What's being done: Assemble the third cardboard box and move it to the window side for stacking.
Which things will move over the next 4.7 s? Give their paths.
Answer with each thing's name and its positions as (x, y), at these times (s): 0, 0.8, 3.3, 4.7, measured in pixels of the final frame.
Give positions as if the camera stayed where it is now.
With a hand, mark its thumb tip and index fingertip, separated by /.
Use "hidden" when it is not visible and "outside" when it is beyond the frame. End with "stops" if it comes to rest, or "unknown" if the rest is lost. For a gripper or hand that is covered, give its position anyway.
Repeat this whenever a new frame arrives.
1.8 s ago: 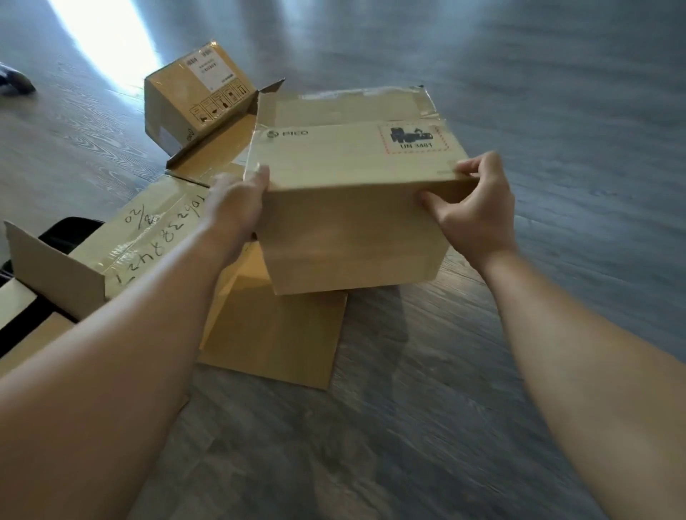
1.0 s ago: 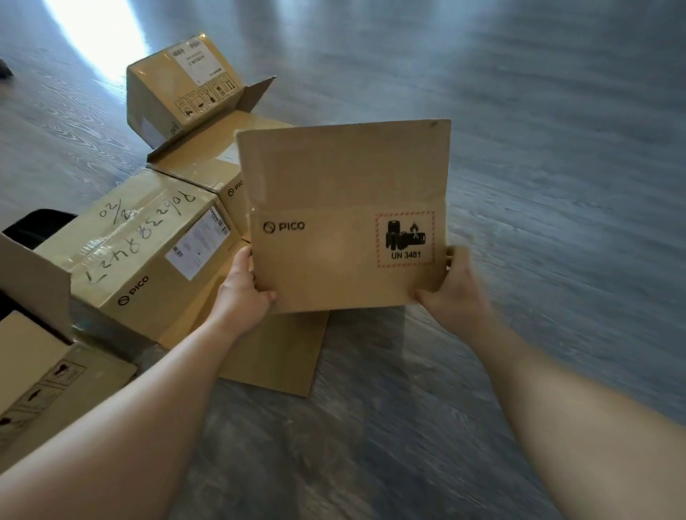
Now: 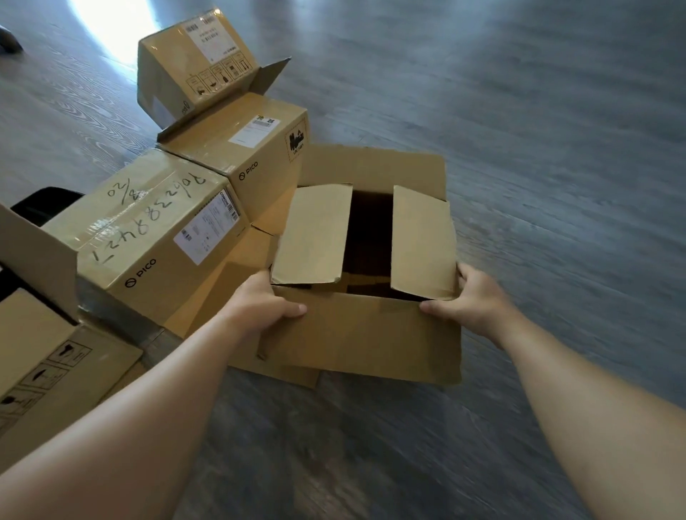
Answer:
brown PICO cardboard box: (364, 273) (365, 266) (471, 262) (471, 262)
flat cardboard sheet: (252, 322) (252, 322) (256, 321) (206, 194)
left hand: (308, 308)/(285, 281) (338, 315)/(345, 295) (212, 363)/(201, 348) (106, 258)/(106, 251)
right hand: (419, 308)/(436, 273) (357, 304)/(354, 289) (286, 375)/(314, 341) (265, 255)/(285, 227)

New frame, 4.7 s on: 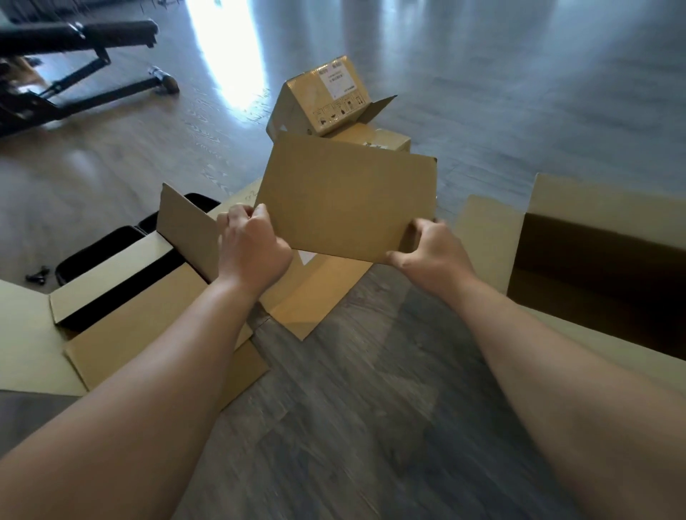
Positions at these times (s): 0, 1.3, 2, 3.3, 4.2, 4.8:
brown PICO cardboard box: (595, 284) (569, 301) (475, 289) (480, 284) (476, 305) (485, 310)
flat cardboard sheet: (348, 198) (560, 304) (560, 304) hidden hidden hidden
left hand: (268, 241)/(269, 236) (501, 305)/(474, 317) (389, 289)/(372, 274) (381, 300)/(408, 286) (405, 285)/(395, 283) (413, 297)/(407, 295)
right hand: (388, 254)/(404, 233) (637, 336)/(663, 312) (579, 320)/(612, 296) (609, 336)/(567, 312) (565, 312)/(580, 312) (552, 272)/(569, 267)

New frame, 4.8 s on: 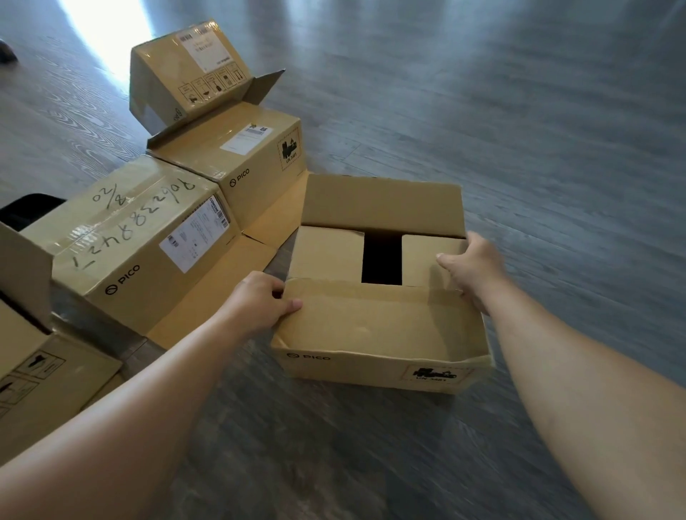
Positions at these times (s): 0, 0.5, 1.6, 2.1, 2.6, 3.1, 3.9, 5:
brown PICO cardboard box: (381, 300) (383, 298) (349, 284) outside hidden hidden hidden hidden
left hand: (301, 299)/(296, 297) (301, 293)/(295, 296) (290, 268)/(266, 233) unknown
right hand: (437, 254)/(452, 247) (453, 245)/(454, 215) (399, 267)/(425, 238) outside unknown

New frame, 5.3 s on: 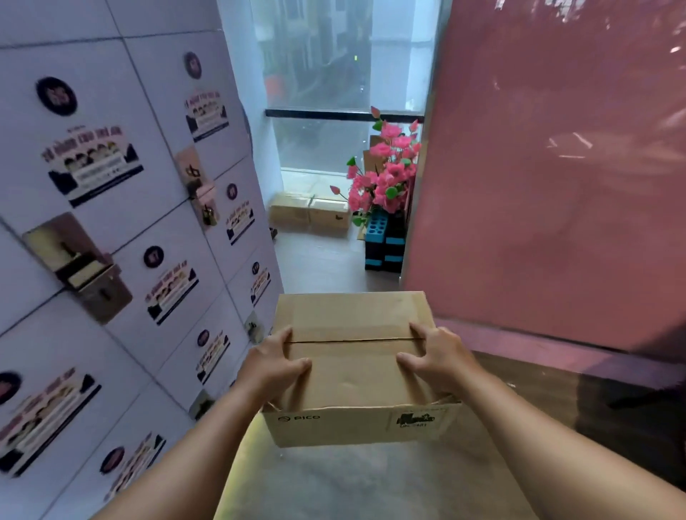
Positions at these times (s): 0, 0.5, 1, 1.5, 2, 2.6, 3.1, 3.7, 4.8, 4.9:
brown PICO cardboard box: (355, 362) (331, 218) (329, 163) (313, 137) (298, 124) (293, 140) (292, 172) (292, 178) (304, 122) (304, 122)
left hand: (312, 359)/(294, 324) (308, 228)/(296, 215) (311, 176)/(301, 170) (297, 144)/(288, 142) (285, 134)/(280, 132) (280, 148)/(276, 146) (280, 177)/(279, 174) (279, 183)/(279, 179) (338, 119)/(341, 123) (344, 119)/(347, 123)
right hand: (395, 354)/(410, 321) (358, 225)/(369, 213) (348, 173)/(356, 168) (332, 145)/(332, 142) (317, 135)/(318, 133) (306, 148)/(308, 147) (302, 180)/(306, 178) (300, 187)/(306, 182) (348, 127)/(359, 133) (352, 128)/(363, 135)

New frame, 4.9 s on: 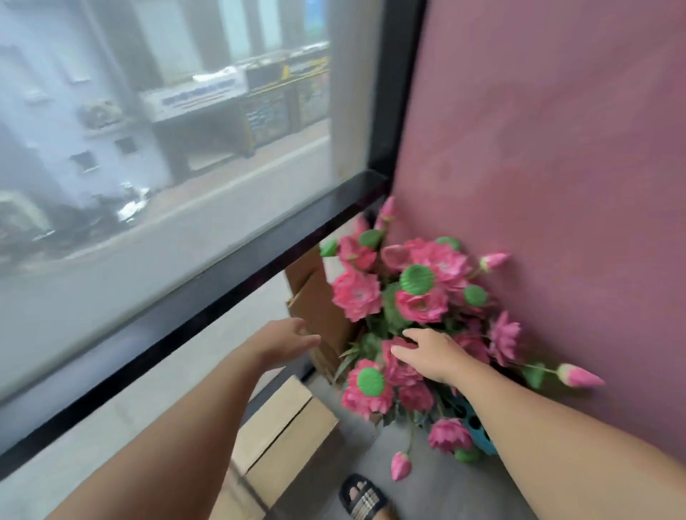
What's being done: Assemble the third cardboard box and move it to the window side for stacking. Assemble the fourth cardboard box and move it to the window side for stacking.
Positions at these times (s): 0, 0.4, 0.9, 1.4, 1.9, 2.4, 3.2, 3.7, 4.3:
left hand: (326, 335)/(310, 325) (533, 363)/(510, 348) outside outside unknown
right hand: (395, 346)/(408, 328) (620, 412)/(619, 408) outside outside unknown

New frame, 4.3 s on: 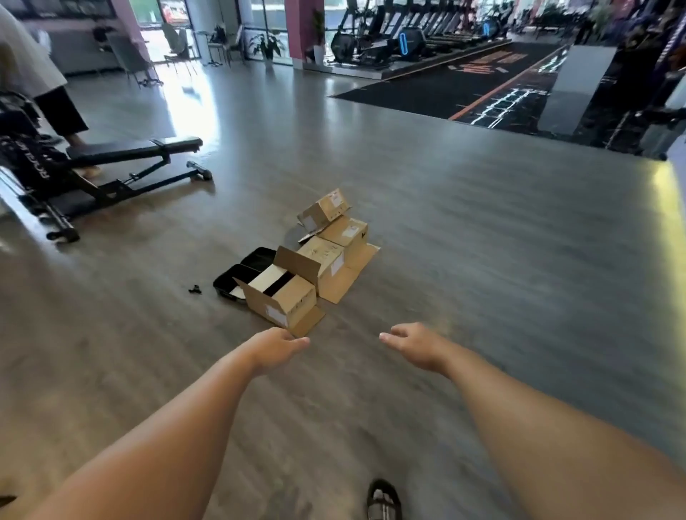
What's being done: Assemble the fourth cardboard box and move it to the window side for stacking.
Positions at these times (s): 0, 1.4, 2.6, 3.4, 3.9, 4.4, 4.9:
open brown cardboard box: (281, 294) (281, 294) (264, 311) (258, 316) (252, 325) (239, 347) (240, 352)
left hand: (312, 338)/(296, 341) (286, 263)/(282, 272) (271, 323)/(258, 331) (271, 328)/(250, 331) (260, 338)/(251, 344) (256, 357)/(232, 365) (255, 360)/(225, 369)
right hand: (376, 335)/(388, 335) (307, 251)/(309, 253) (305, 325)/(291, 325) (292, 287)/(290, 286) (282, 291)/(278, 293) (273, 316)/(267, 316) (273, 332)/(260, 321)

